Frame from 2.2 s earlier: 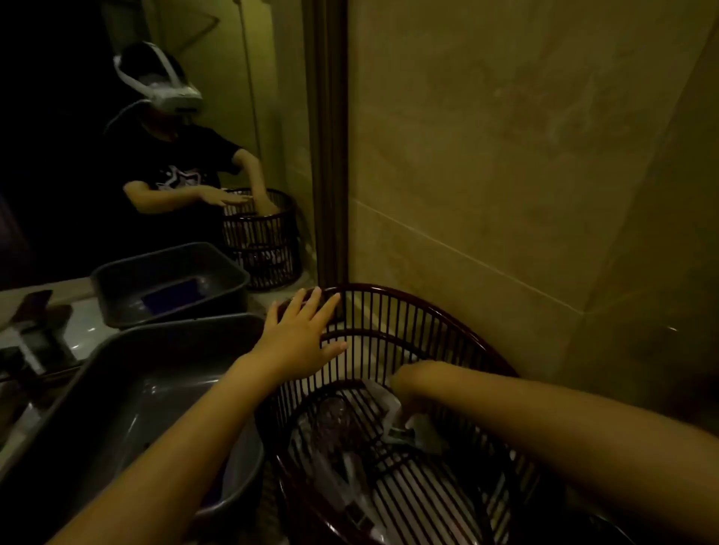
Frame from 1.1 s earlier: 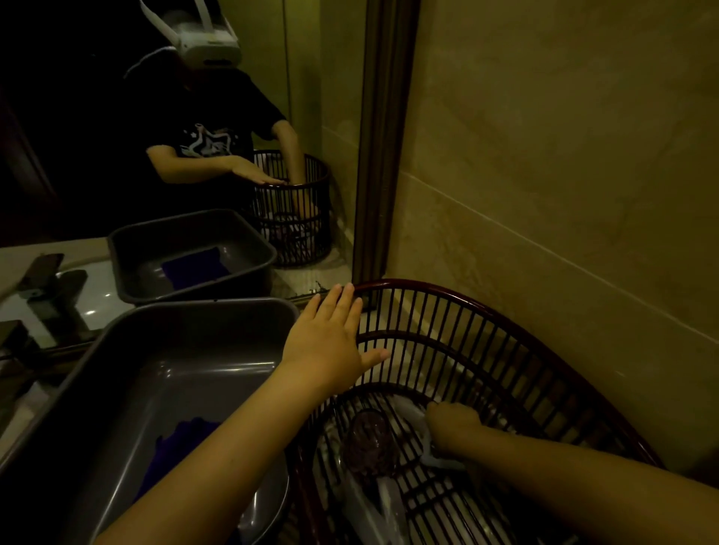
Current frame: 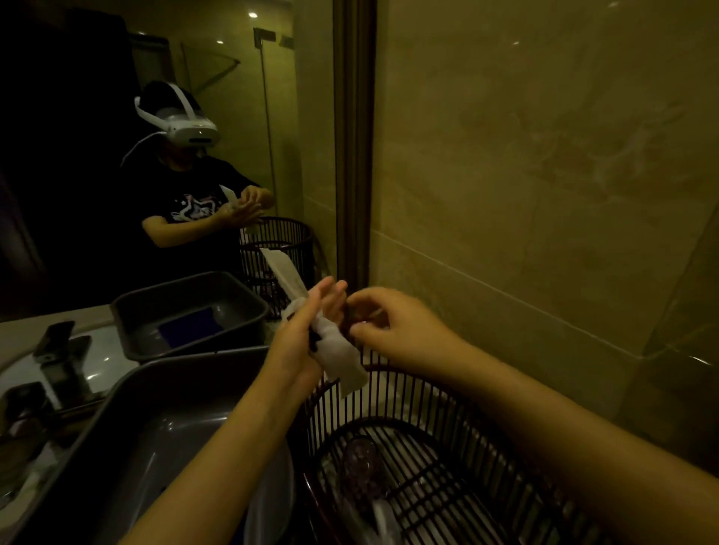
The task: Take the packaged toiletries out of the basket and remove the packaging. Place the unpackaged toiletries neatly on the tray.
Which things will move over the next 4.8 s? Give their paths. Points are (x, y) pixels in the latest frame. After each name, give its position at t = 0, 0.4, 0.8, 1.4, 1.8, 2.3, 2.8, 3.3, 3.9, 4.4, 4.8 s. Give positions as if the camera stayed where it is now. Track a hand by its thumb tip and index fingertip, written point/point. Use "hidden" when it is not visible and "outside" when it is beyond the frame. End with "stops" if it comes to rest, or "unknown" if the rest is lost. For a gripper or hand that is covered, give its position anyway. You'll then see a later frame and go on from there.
wide flat white toiletry sachet: (326, 340) (312, 366) (305, 365) (303, 362) (289, 351) (0, 428) hidden hidden outside outside outside
long white comb packet: (308, 312) (304, 337) (301, 341) (303, 342) (287, 326) outside hidden hidden outside outside outside
wrapped toothbrush: (359, 526) (359, 526) outside (441, 532) (383, 358) (136, 377) outside outside outside outside outside
wrapped toothbrush: (385, 525) (385, 525) outside (452, 530) (395, 354) (148, 374) outside outside outside outside outside
left hand: (318, 291)/(336, 281) (313, 307)/(321, 325) (307, 308)/(315, 328) (311, 312)/(321, 323) (304, 299)/(316, 309) (8, 405)/(23, 382) unknown
right hand: (343, 321)/(335, 301) (386, 479)/(409, 477) outside/(388, 500) (416, 521)/(409, 504) (351, 289)/(341, 305) (21, 344)/(54, 344) outside outside outside outside outside

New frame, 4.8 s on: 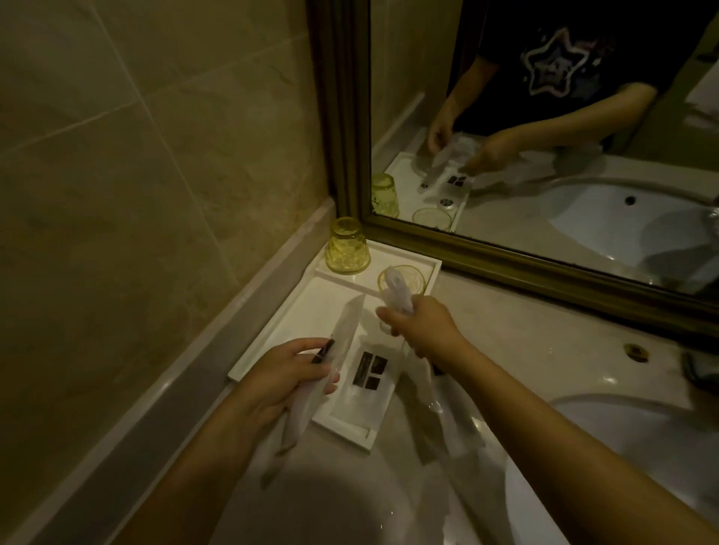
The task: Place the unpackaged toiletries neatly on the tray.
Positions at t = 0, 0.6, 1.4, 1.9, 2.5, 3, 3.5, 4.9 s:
long white comb packet: (325, 355) (335, 340) (349, 345) stops
wrapped toothbrush: (430, 362) (396, 333) (396, 336) (354, 306) (304, 318) (288, 328) (281, 328) (278, 328)
wrapped toothbrush: (437, 366) (403, 335) (403, 340) (363, 303) (379, 298) (363, 309) (339, 307) (305, 326)
left hand: (329, 373)/(334, 346) (323, 360)/(324, 347) (329, 380)/(334, 358) (347, 323)/(354, 303) (307, 336)/(323, 341) (276, 351)/(272, 333) (279, 372)/(274, 348) (283, 359)/(294, 362)
right hand: (378, 306)/(388, 312) (363, 310)/(373, 302) (368, 313)/(373, 309) (343, 234)/(339, 259) (365, 239)/(352, 262) (327, 275)/(333, 278) (313, 279)/(319, 285) (346, 270)/(344, 279)

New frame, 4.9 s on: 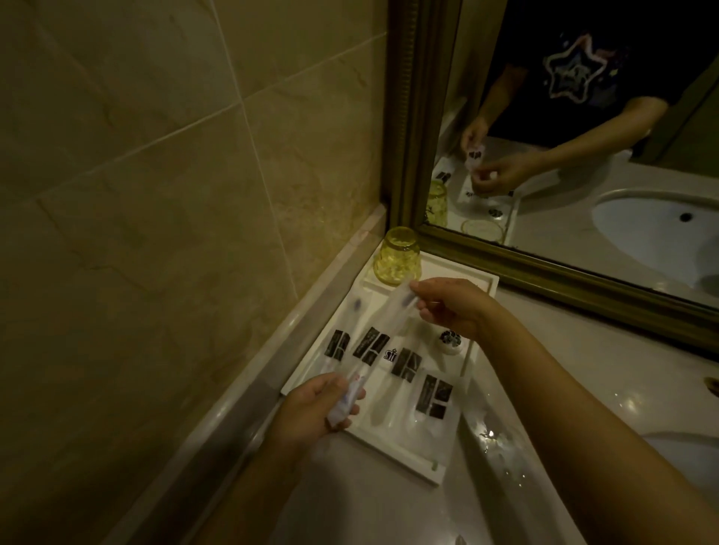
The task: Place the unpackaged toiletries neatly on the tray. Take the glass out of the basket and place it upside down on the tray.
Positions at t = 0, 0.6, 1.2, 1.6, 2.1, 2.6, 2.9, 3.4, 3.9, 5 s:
left hand: (343, 380)/(357, 384) (352, 384)/(344, 365) (324, 393)/(329, 353) (322, 387)/(327, 349) (347, 360)/(344, 336) (478, 366)/(455, 330) outside unknown
right hand: (409, 286)/(407, 296) (398, 286)/(404, 291) (376, 303)/(378, 293) (387, 287)/(381, 286) (389, 304)/(400, 282) (521, 415)/(568, 346) outside unknown

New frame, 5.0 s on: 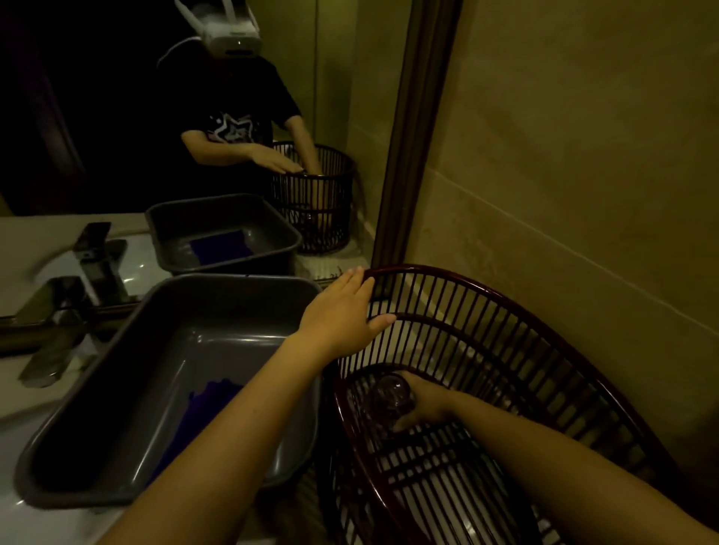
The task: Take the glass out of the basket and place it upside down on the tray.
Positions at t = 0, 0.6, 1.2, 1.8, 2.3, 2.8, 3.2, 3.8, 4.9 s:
purple glass: (390, 400) (400, 339) (316, 239) outside outside outside outside outside outside
left hand: (392, 311)/(372, 269) (391, 289)/(378, 256) (311, 232)/(313, 198) outside outside outside outside outside outside
right hand: (391, 429)/(389, 373) (397, 360)/(397, 327) (310, 262)/(304, 213) outside outside outside outside outside outside

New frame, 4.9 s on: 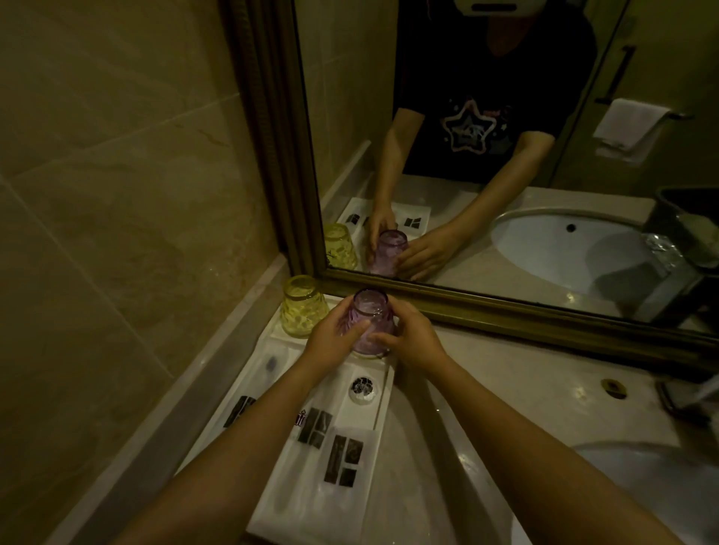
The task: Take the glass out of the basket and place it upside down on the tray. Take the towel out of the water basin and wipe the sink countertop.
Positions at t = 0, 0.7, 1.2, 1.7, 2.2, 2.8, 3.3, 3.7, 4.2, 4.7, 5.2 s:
left hand: (371, 322)/(364, 295) (371, 323)/(364, 300) (338, 344)/(322, 324) (456, 386)/(421, 370) outside outside outside outside outside outside outside
right hand: (368, 336)/(379, 296) (366, 340)/(377, 299) (373, 370)/(406, 319) (517, 447)/(542, 384) outside outside outside outside outside outside outside

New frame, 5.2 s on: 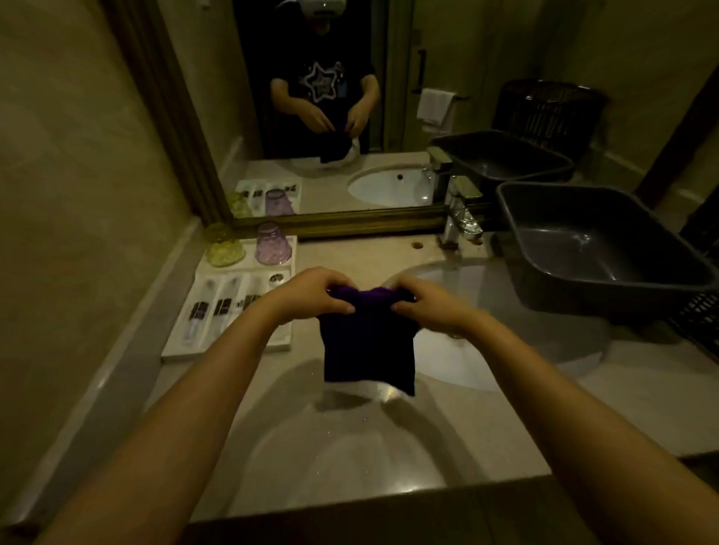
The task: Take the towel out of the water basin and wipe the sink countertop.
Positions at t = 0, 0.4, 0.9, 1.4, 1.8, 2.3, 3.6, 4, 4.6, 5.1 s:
purple towel: (368, 339) (342, 375) (337, 375) (328, 449) (341, 373) (336, 308) (326, 376) (320, 437) (342, 442) (347, 440)
left hand: (353, 310)/(361, 300) (310, 340)/(310, 321) (253, 379)/(249, 348) (262, 385)/(256, 354) (261, 385)/(256, 354) (261, 386)/(254, 355) (253, 382)/(256, 354) (252, 379)/(255, 354) (258, 380)/(256, 354) (323, 447)/(335, 388)
right hand: (393, 304)/(387, 298) (351, 342)/(355, 318) (304, 377)/(311, 340) (294, 462)/(290, 413) (318, 372)/(317, 343) (316, 306)/(318, 288) (297, 382)/(293, 353) (286, 450)/(277, 409) (325, 459)/(295, 437) (338, 456)/(354, 395)

